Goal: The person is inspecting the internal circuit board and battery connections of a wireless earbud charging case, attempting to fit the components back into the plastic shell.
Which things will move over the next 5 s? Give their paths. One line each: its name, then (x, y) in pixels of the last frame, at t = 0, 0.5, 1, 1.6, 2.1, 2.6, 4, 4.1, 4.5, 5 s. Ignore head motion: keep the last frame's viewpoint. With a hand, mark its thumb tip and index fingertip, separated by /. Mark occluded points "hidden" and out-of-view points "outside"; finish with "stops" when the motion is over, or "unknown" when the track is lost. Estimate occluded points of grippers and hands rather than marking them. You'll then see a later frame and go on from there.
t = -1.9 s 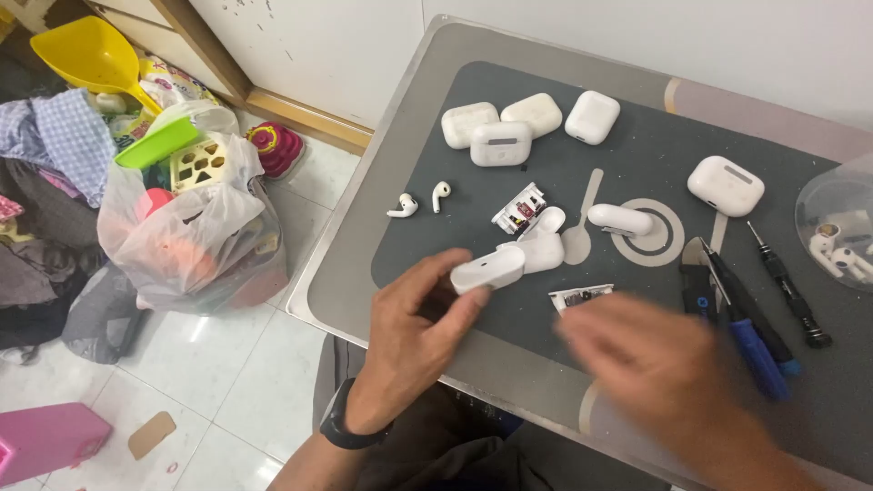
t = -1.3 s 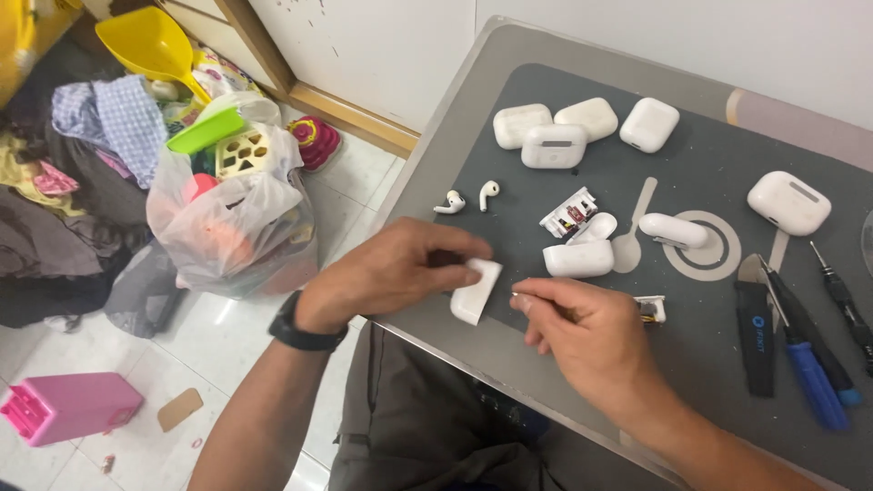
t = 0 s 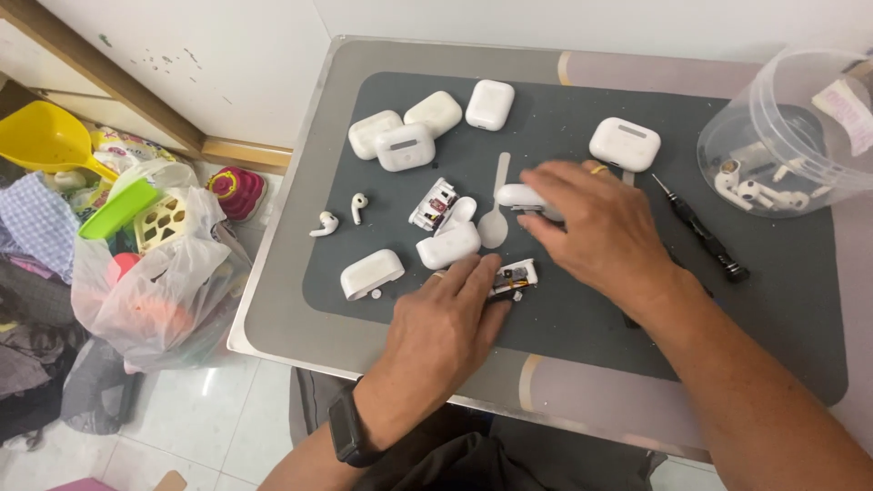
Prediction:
earbud case inner assembly with circuit board: (513, 278) (477, 277) (463, 274) (469, 274) (475, 276) (480, 280) (493, 277) (503, 263) (499, 274) (496, 279)
tiny charging port connector: (517, 296) (498, 296) (476, 297) (483, 294) (488, 293) (492, 295) hidden hidden hidden hidden
left hand: (502, 300)/(495, 258) (455, 290)/(450, 265) (449, 298)/(442, 273) (456, 306)/(445, 274) (461, 309)/(451, 276) (466, 309)/(457, 279) (457, 287)/(469, 271) (461, 291)/(470, 279) (466, 275)/(479, 262) (463, 285)/(475, 270)
right hand: (527, 216)/(526, 178) (531, 245)/(522, 207) (489, 311)/(462, 249) (496, 307)/(471, 243) (497, 308)/(476, 251) (499, 310)/(481, 252) (496, 296)/(483, 274) (509, 277)/(497, 261) (500, 292)/(485, 267) (499, 297)/(487, 271)

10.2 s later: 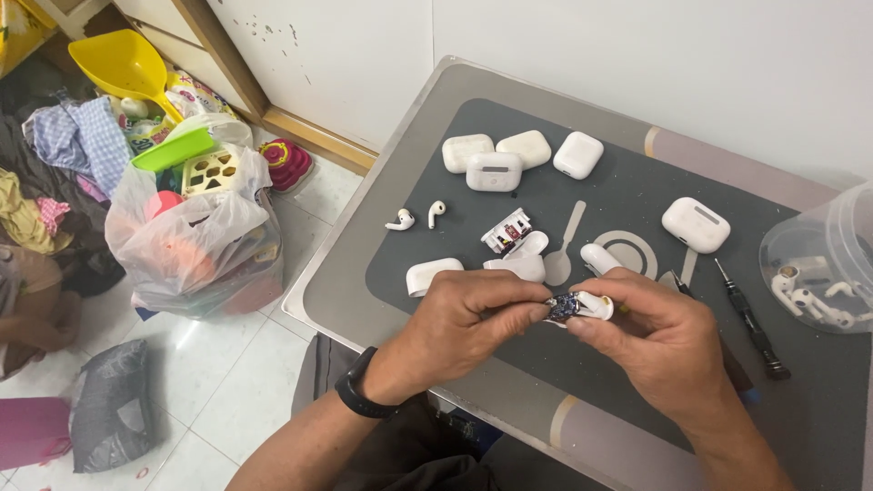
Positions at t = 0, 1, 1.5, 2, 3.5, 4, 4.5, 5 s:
earbud case inner assembly with circuit board: (577, 307) (581, 307) (581, 308) (581, 307) (575, 303) (590, 298) (595, 296) (573, 305)
left hand: (543, 315)/(553, 298) (547, 317)/(555, 299) (551, 318)/(557, 302) (552, 317)/(559, 308) (553, 303)/(561, 296) (561, 287)/(571, 285) (569, 293)/(586, 276) (567, 298)/(581, 282)
right hand: (571, 327)/(571, 295) (575, 323)/(575, 294) (574, 325)/(574, 295) (572, 324)/(572, 299) (583, 305)/(569, 294) (595, 291)/(576, 282) (583, 317)/(582, 284) (573, 323)/(571, 299)

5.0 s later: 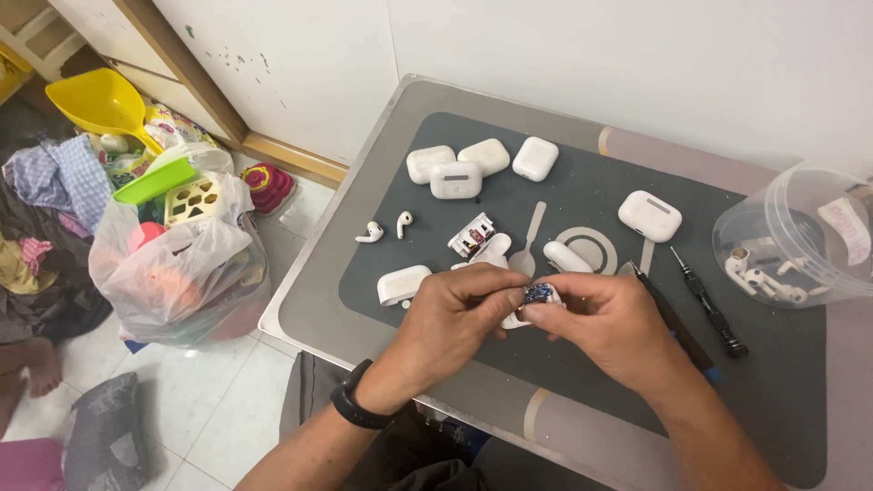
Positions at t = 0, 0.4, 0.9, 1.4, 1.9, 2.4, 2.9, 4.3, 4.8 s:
earbud case inner assembly with circuit board: (533, 301) (509, 323) (507, 309) (495, 322) (484, 341) (471, 362) (478, 333) (487, 323) (486, 321)
left hand: (522, 294)/(536, 278) (507, 301)/(512, 289) (521, 320)/(501, 277) (508, 328)/(514, 297) (504, 333)/(514, 310) (506, 344)/(520, 323) (506, 312)/(505, 294) (479, 335)/(483, 297) (475, 326)/(480, 284)
right hand: (537, 318)/(535, 296) (521, 311)/(515, 296) (526, 306)/(523, 292) (520, 314)/(516, 308) (518, 327)/(508, 326) (523, 333)/(520, 360) (531, 337)/(521, 326) (524, 320)/(516, 308) (514, 317)/(505, 316)

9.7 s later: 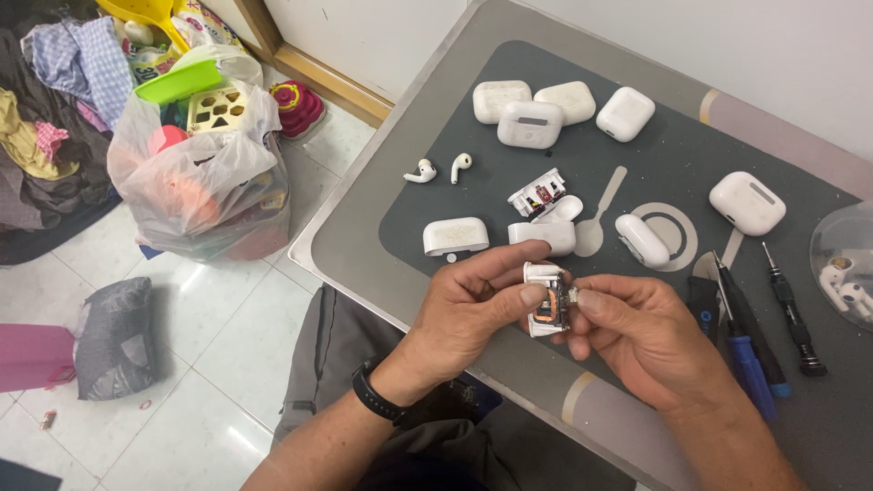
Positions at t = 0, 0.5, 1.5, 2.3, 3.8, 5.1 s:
right hand: (585, 299)/(559, 292) (584, 300)/(560, 291) (581, 299)/(568, 285) (580, 299)/(566, 289) (572, 303)/(567, 304) (575, 309)/(567, 318)

